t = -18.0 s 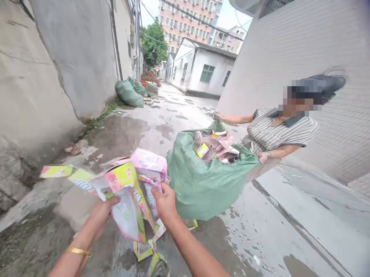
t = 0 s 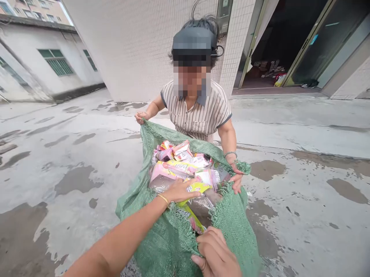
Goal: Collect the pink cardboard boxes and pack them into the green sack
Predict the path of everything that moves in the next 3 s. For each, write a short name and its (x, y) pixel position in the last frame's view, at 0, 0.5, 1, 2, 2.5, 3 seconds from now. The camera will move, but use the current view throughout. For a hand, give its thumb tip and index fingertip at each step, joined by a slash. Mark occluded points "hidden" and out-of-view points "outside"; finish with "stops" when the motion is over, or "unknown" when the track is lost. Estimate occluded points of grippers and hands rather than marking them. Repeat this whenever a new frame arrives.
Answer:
bunch of pink, white and green cardboard boxes: (186, 183) (174, 188) stops
large green woven sack: (188, 223) (188, 216) (162, 226) (132, 217) (131, 200) (130, 221)
left hand: (200, 191)/(194, 177) (175, 214)/(177, 219) (142, 225)/(144, 213) (53, 170)/(59, 183) (175, 219)/(160, 222) (104, 201)/(110, 205)
right hand: (199, 254)/(199, 260) (148, 226)/(152, 235) (145, 221)/(147, 228) (128, 190)/(125, 185) (150, 165)/(150, 160) (136, 167)/(144, 169)

